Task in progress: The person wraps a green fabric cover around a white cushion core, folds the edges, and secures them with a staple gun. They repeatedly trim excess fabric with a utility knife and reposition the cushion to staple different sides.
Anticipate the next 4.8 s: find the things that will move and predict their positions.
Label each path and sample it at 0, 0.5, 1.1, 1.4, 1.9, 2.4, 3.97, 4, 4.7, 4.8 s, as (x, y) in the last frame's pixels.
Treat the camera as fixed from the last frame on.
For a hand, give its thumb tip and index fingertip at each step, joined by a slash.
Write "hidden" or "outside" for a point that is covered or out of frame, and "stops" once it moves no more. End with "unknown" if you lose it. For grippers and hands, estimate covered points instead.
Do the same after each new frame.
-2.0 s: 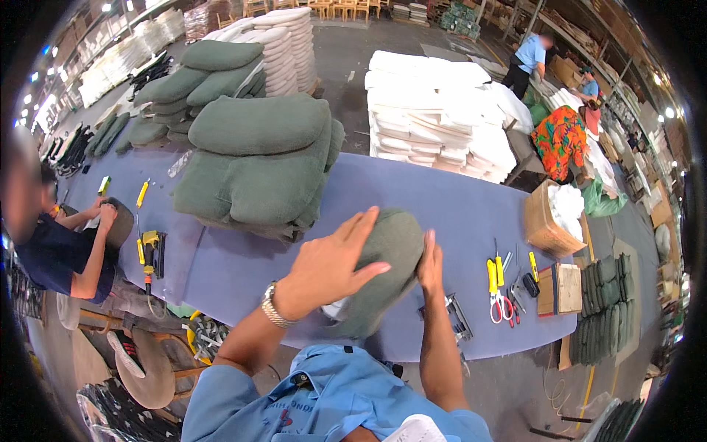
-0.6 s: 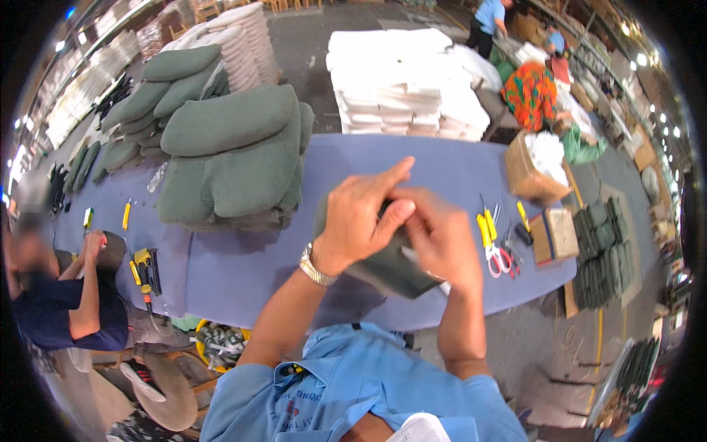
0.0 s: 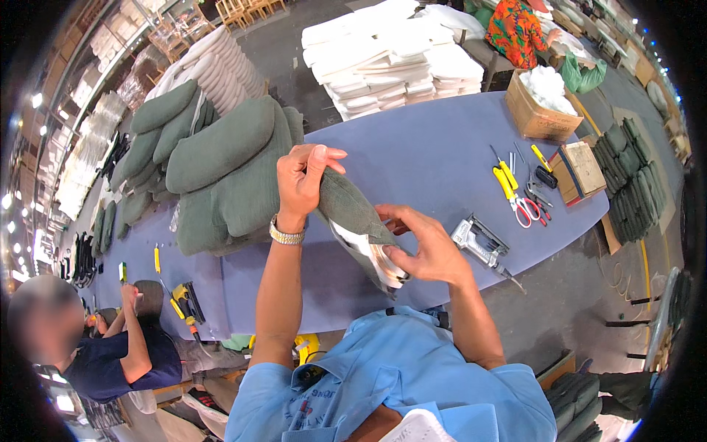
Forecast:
green fabric-covered cushion with white core: (356, 227) (374, 231) (381, 244) (371, 244) (390, 203) (420, 195) (440, 203) (438, 203) (441, 186) (440, 182)
left hand: (322, 147)/(340, 155) (364, 169)/(363, 164) (419, 209)/(390, 197) (423, 203)/(398, 209) (418, 276)/(385, 234) (408, 242)/(405, 226) (427, 137)/(426, 131) (426, 135)/(425, 131) (425, 129)/(428, 136) (425, 130)/(428, 137)
right hand: (383, 253)/(379, 211) (419, 218)/(427, 221) (434, 218)/(435, 230) (415, 235)/(424, 246) (437, 209)/(426, 214) (470, 186)/(462, 203) (429, 141)/(423, 153) (427, 140)/(422, 152) (429, 141)/(435, 154) (430, 142)/(438, 153)

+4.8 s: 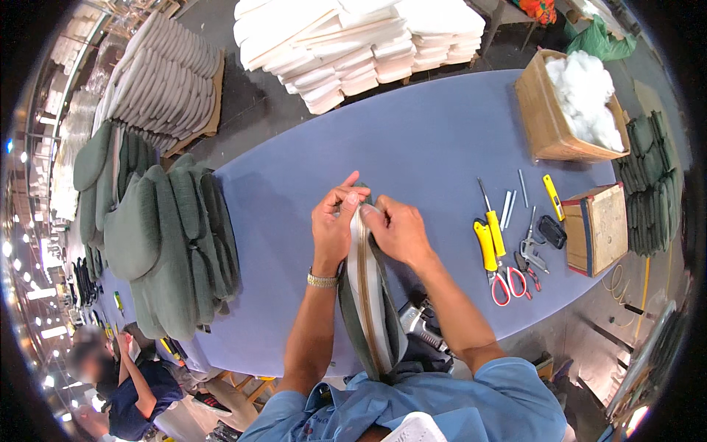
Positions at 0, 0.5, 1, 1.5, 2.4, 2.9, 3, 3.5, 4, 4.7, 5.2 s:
green fabric-covered cushion with white core: (368, 290) (360, 282) (350, 272) (325, 277) (322, 280) (326, 277) (326, 276) (341, 271) (343, 267) (348, 270) (341, 276)
silver pneumatic staple gun: (424, 325) (424, 325) hidden hidden hidden (445, 317) (452, 318) (447, 284) (394, 238) (379, 217) (367, 216)
left hand: (354, 193)/(362, 201) (351, 207)/(358, 215) (342, 229)/(352, 237) (307, 241)/(320, 245) (325, 221)/(333, 201) (335, 230)/(329, 188) (337, 229)/(331, 187) (352, 227)/(347, 183) (356, 234)/(351, 185) (357, 230)/(350, 180) (340, 230)/(330, 172)
right hand: (364, 210)/(380, 222) (361, 225)/(374, 229) (362, 263)/(367, 257) (319, 217)/(316, 197) (358, 267)/(371, 226) (432, 334)/(430, 305) (437, 340)/(434, 314) (434, 304)/(448, 262) (391, 259)/(377, 209) (381, 244)/(360, 195) (371, 238)/(348, 194)

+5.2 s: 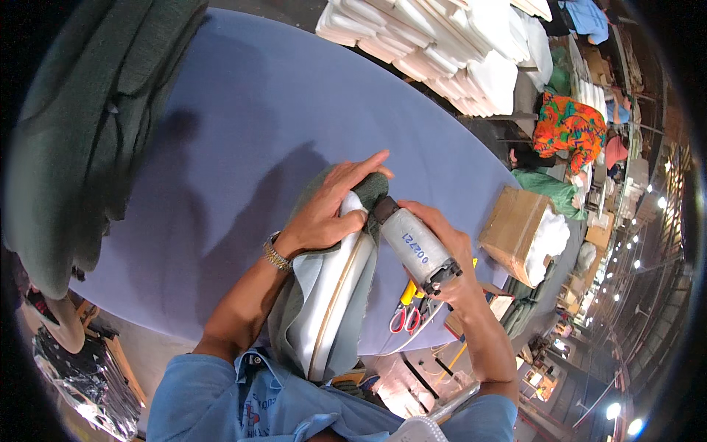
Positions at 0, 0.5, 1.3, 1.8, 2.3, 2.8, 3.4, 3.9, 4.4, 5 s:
green fabric-covered cushion with white core: (329, 278) (327, 269) (351, 393) (362, 420) (378, 438) (373, 430) (362, 433) (358, 430) (351, 423) (355, 433)
silver pneumatic staple gun: (415, 245) (391, 293) (358, 314) stops
left hand: (355, 225)/(386, 155) (385, 154)/(364, 171) (397, 386)/(416, 354) (366, 424)/outside (393, 417)/(436, 434) (385, 421)/(431, 435) (373, 420)/(438, 435) (385, 414)/(449, 432) (381, 413)/(450, 433) (384, 418)/(455, 439)
right hand: (399, 264)/(403, 203) (375, 301)/(398, 270) (408, 332)/(415, 319) (370, 438)/(389, 413) (410, 425)/(414, 405) (417, 403)/(416, 396) (410, 412)/(403, 404) (402, 408)/(398, 401) (392, 396)/(389, 389) (389, 413)/(385, 407)

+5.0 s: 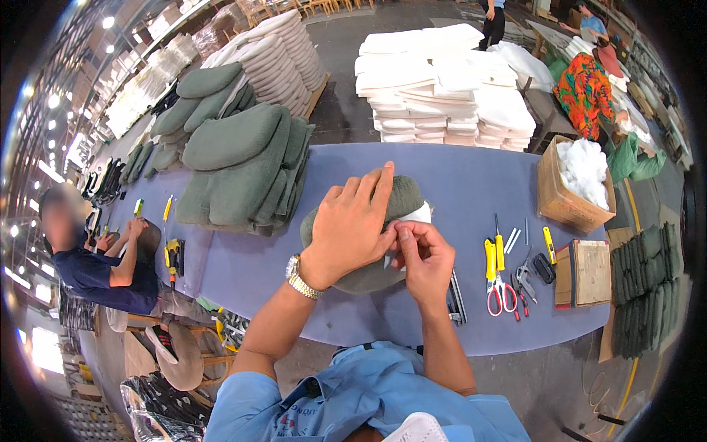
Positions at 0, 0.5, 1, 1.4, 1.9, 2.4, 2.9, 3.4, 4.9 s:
green fabric-covered cushion with white core: (373, 234) (376, 236) (375, 238) (370, 240) (331, 262) (316, 289) (311, 295) (302, 292) (370, 274)
left hand: (393, 224)/(388, 164) (395, 234)/(394, 171) (391, 241)/(395, 177) (385, 216)/(374, 176) (268, 199)/(280, 216) (231, 216)/(258, 235) (223, 226)/(252, 243) (217, 263)/(231, 269) (363, 247)/(371, 232)
right hand: (402, 231)/(398, 226) (425, 233)/(417, 220) (404, 235)/(410, 226) (401, 229)/(407, 224) (389, 261)/(398, 239) (395, 302)/(391, 290) (405, 307)/(403, 293) (391, 278)/(388, 267) (350, 335)/(372, 319)

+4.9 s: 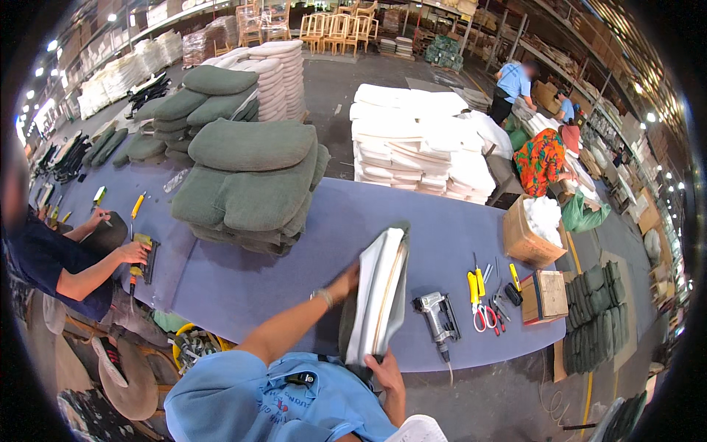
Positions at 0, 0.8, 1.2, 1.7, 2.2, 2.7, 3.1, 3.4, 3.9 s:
green fabric-covered cushion with white core: (376, 296) (370, 285) (398, 275) (396, 277) (390, 277) (388, 282) (392, 280) (396, 281) (396, 275)
left hand: (367, 271)/(370, 259) (344, 327)/(347, 323) (363, 312)/(363, 312) (388, 336)/(364, 321) (383, 337)/(362, 320) (378, 335)/(357, 317) (381, 336)/(361, 318) (387, 342)/(368, 322) (380, 339)/(363, 321)
right hand: (365, 353)/(375, 339) (388, 302)/(391, 316) (410, 290)/(413, 304) (404, 293)/(413, 309) (389, 316)/(387, 305) (387, 329)/(391, 325) (391, 327)/(390, 319) (394, 328)/(391, 317) (380, 325)/(388, 322)

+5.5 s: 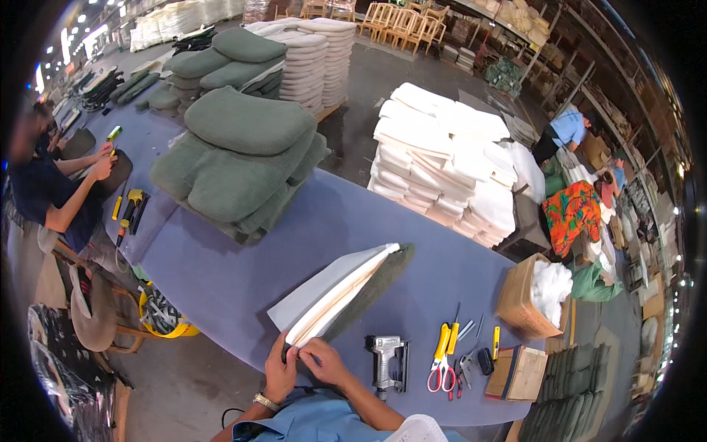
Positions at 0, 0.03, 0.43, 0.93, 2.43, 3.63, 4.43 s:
green fabric-covered cushion with white core: (340, 296) (340, 296) (339, 298) (343, 308) (349, 314) (353, 312) (309, 306)
silver pneumatic staple gun: (387, 361) (387, 361) (387, 353) (405, 355) (354, 377) (384, 374) (377, 362)
left hand: (294, 348)/(286, 333) (294, 348)/(286, 334) (300, 349)/(288, 329) (313, 352)/(296, 329) (317, 366)/(303, 336) (311, 359)/(305, 330) (273, 262)/(302, 241)
right hand: (302, 355)/(300, 352) (304, 355)/(301, 352) (377, 368)/(393, 352) (393, 364)/(402, 354) (337, 390)/(341, 379) (372, 390)/(381, 375) (430, 345)/(440, 338)

